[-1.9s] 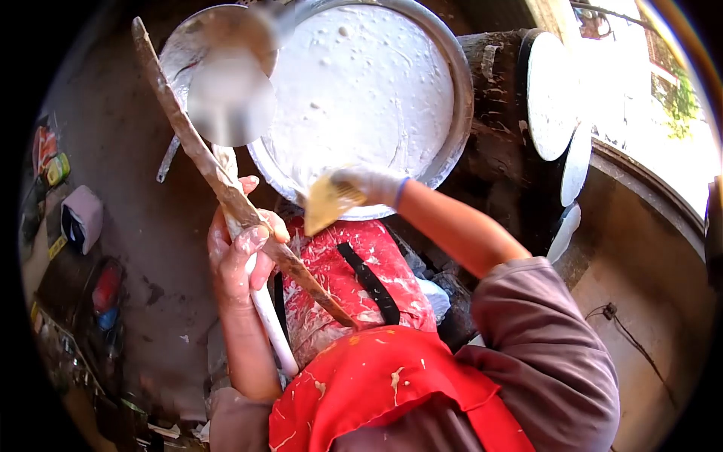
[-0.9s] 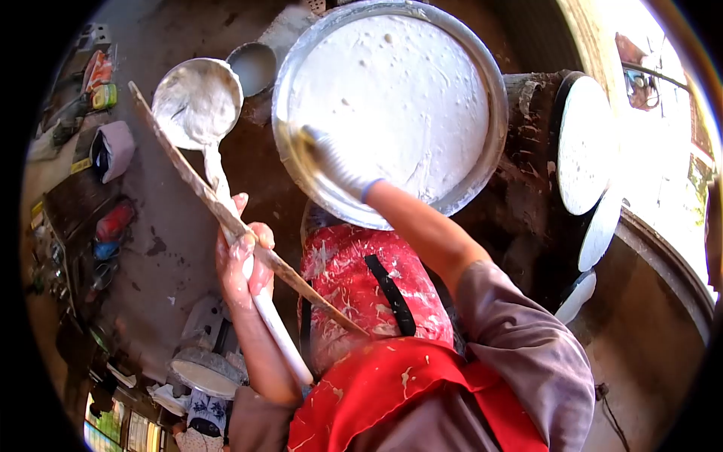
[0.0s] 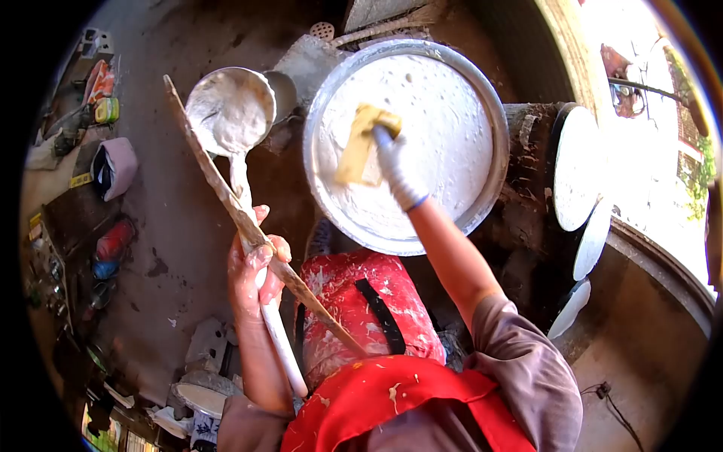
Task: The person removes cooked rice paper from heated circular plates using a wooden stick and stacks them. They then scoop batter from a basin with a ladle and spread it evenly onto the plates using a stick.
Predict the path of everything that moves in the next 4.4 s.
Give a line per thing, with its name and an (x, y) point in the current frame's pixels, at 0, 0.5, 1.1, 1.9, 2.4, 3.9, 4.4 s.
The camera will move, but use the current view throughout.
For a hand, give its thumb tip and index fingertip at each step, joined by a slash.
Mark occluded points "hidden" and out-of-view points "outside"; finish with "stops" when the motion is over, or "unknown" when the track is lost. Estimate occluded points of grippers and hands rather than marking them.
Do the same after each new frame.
metal ladle with white handle: (239, 176) (233, 169) (244, 175) (243, 177) (278, 161) (259, 170) (315, 206)
long flat wooden stick: (249, 228) (241, 224) (253, 227) (244, 222) (272, 208) (263, 218) (323, 269)
yellow plastic scraper: (365, 145) (375, 233) (455, 77) (471, 167) (412, 30) (471, 108) (512, 166)
left hand: (262, 253)/(260, 208) (253, 250)/(255, 206) (266, 252)/(263, 203) (267, 258)/(267, 206) (299, 254)/(296, 201) (288, 255)/(282, 200) (339, 309)/(327, 239)
right hand: (376, 122)/(375, 116) (366, 207)/(369, 206) (474, 80)/(474, 80) (495, 163)/(496, 166) (414, 50)/(420, 37) (481, 104)/(481, 106) (486, 167)/(488, 166)

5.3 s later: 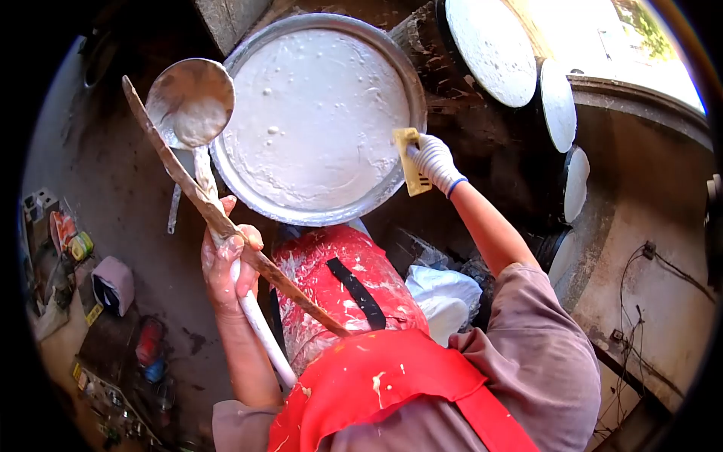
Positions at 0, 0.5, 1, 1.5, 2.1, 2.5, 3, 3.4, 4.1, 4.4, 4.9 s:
metal ladle with white handle: (204, 172) (191, 182) (165, 242) (193, 194) (521, 133) (547, 165) (539, 160) (529, 154) (552, 206) (556, 239) (557, 222)
long flat wooden stick: (217, 219) (209, 225) (182, 272) (213, 242) (514, 162) (548, 176) (540, 174) (525, 172) (542, 208) (546, 240) (544, 221)
yellow plastic scraper: (411, 160) (395, 201) (197, 165) (203, 156) (210, 145) stops
round cooked rice paper sheet: (557, 105) (557, 105) (557, 105) (557, 105) (557, 105) (557, 105) (561, 105) (615, 144) (518, 337) (500, 372) (463, 306)
left hand: (233, 243)/(231, 199) (223, 249)/(216, 208) (197, 283)/(189, 256) (228, 256)/(218, 219) (519, 171)/(510, 156) (552, 183)/(544, 178) (543, 174)/(536, 171) (530, 165)/(523, 164) (551, 202)/(546, 209) (556, 235)/(550, 241) (555, 218)/(550, 224)
right hand: (405, 154)/(405, 156) (392, 173)/(390, 174) (213, 149)/(210, 154) (350, 251)/(356, 253) (531, 201)/(528, 201) (583, 129)/(585, 134) (586, 121)/(585, 123) (630, 167)/(629, 167) (538, 353)/(536, 354) (522, 383)/(520, 384) (447, 311)/(454, 310)

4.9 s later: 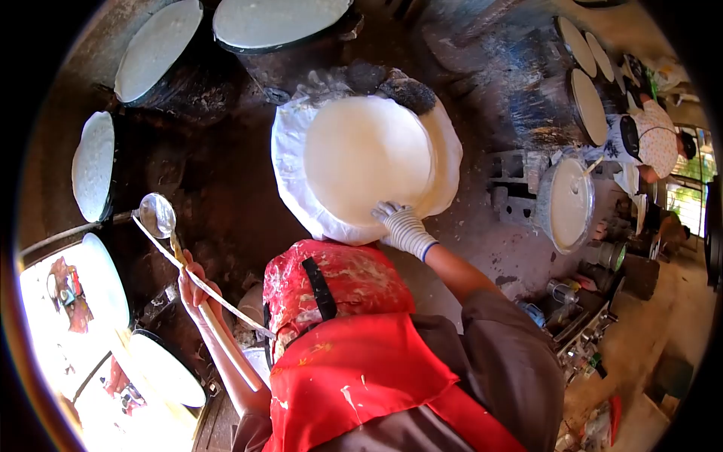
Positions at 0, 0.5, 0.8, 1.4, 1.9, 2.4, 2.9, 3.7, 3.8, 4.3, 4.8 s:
metal ladle with white handle: (176, 249) (178, 277) (199, 335) (281, 373) (254, 381) (242, 443) (293, 405) (171, 363) (136, 337) (81, 257) (90, 260)
long flat wooden stick: (200, 282) (205, 300) (204, 343) (254, 389) (230, 368) (199, 425) (232, 420) (140, 344) (115, 315) (83, 231) (101, 247)
round cooked rice paper sheet: (368, 160) (347, 141) stops
left hand: (180, 273)/(187, 250) (190, 298)/(192, 282) (216, 344)/(220, 335) (282, 373)/(287, 369) (260, 387)/(251, 378) (250, 447)/(243, 434) (295, 408)/(293, 399) (175, 366)/(175, 354) (139, 340)/(140, 328) (81, 255)/(84, 252) (93, 261)/(92, 259)
right hand: (383, 226)/(378, 209) (317, 203)/(319, 182) (230, 350)/(231, 344) (249, 377)/(250, 368) (226, 352)/(228, 346) (191, 390)/(185, 394) (222, 388)/(217, 393) (130, 300)/(128, 312) (112, 278)/(109, 285) (94, 222)/(93, 217) (116, 252)/(112, 243)

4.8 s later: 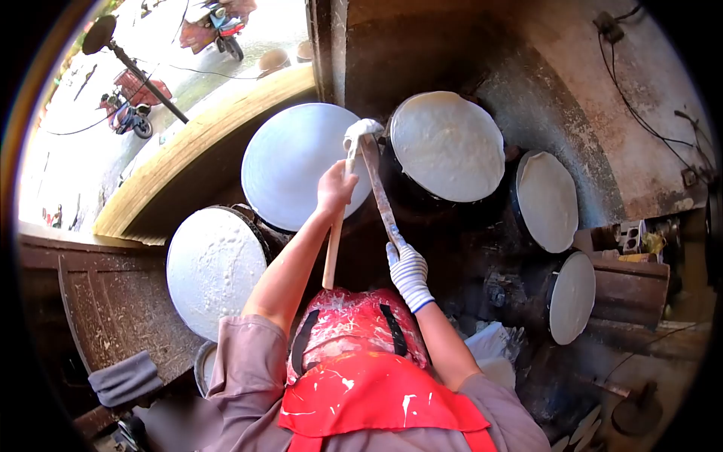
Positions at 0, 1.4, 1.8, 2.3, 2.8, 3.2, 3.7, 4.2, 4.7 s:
metal ladle with white handle: (350, 160) (256, 138) (254, 160) (248, 173) (246, 191) (244, 199) (248, 220) (250, 238) (252, 254)
long flat wooden stick: (381, 198) (355, 157) (340, 142) (346, 138) (342, 129) (327, 130) (317, 128) (300, 130) (288, 146)
left hand: (355, 175)/(351, 163) (258, 159)/(255, 142) (258, 176)/(252, 161) (257, 195)/(248, 181) (257, 201)/(256, 198) (255, 211)/(258, 210) (257, 230)/(260, 230) (255, 249)/(261, 247) (257, 267)/(265, 263)
right hand: (391, 249)/(396, 233) (342, 196)/(350, 187) (338, 180)/(345, 172) (348, 178)/(352, 170) (354, 166)/(354, 159) (352, 165)/(348, 158) (350, 153)/(347, 151) (344, 143)/(338, 137) (339, 148)/(331, 145)

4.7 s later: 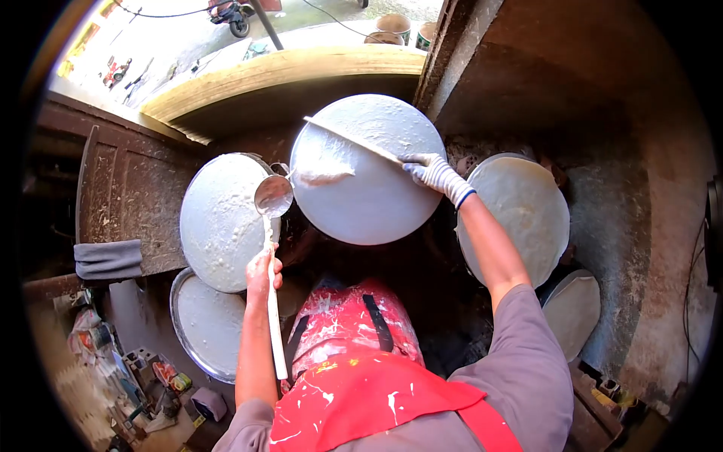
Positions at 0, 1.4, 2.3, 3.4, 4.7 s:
metal ladle with white handle: (268, 233) (283, 248) (254, 280) (311, 296) (288, 282)
long flat wooden stick: (357, 141) (394, 246) (334, 267) (380, 270) (417, 201)
left hand: (267, 249)/(277, 246) (274, 266)/(292, 259) (247, 301)/(264, 292) (303, 319)/(319, 308) (279, 303)/(297, 296)
right hand: (407, 172)/(400, 163) (380, 298)/(393, 276) (343, 297)/(337, 300) (421, 295)/(415, 304) (415, 247)/(426, 225)

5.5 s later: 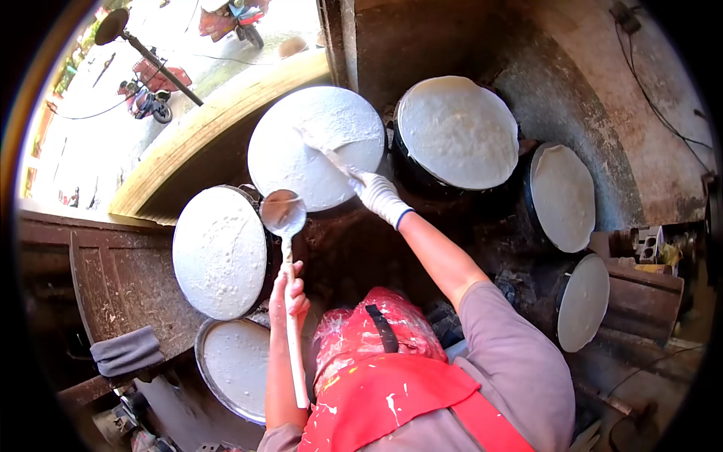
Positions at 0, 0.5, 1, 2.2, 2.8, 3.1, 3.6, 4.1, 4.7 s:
metal ladle with white handle: (287, 253) (296, 246) (285, 205) (260, 173) (236, 229) (232, 227) (229, 241) (239, 237) (374, 155)
long flat wooden stick: (332, 157) (336, 168) (358, 167) (350, 200) (316, 221) (309, 212) (315, 207) (368, 144) (484, 75)
left hand: (278, 275)/(297, 264) (286, 273)/(306, 261) (281, 218)/(294, 216) (252, 180)/(270, 173) (230, 240)/(246, 228) (226, 240)/(242, 227) (224, 252)/(238, 238) (233, 254)/(251, 239) (358, 178)/(384, 168)
right hand: (359, 181)/(359, 171) (365, 193)/(364, 181) (399, 186)/(393, 174) (361, 247)/(363, 233) (345, 251)/(346, 233) (326, 246)/(328, 231) (352, 236)/(335, 216) (386, 188)/(399, 158) (507, 111)/(510, 108)

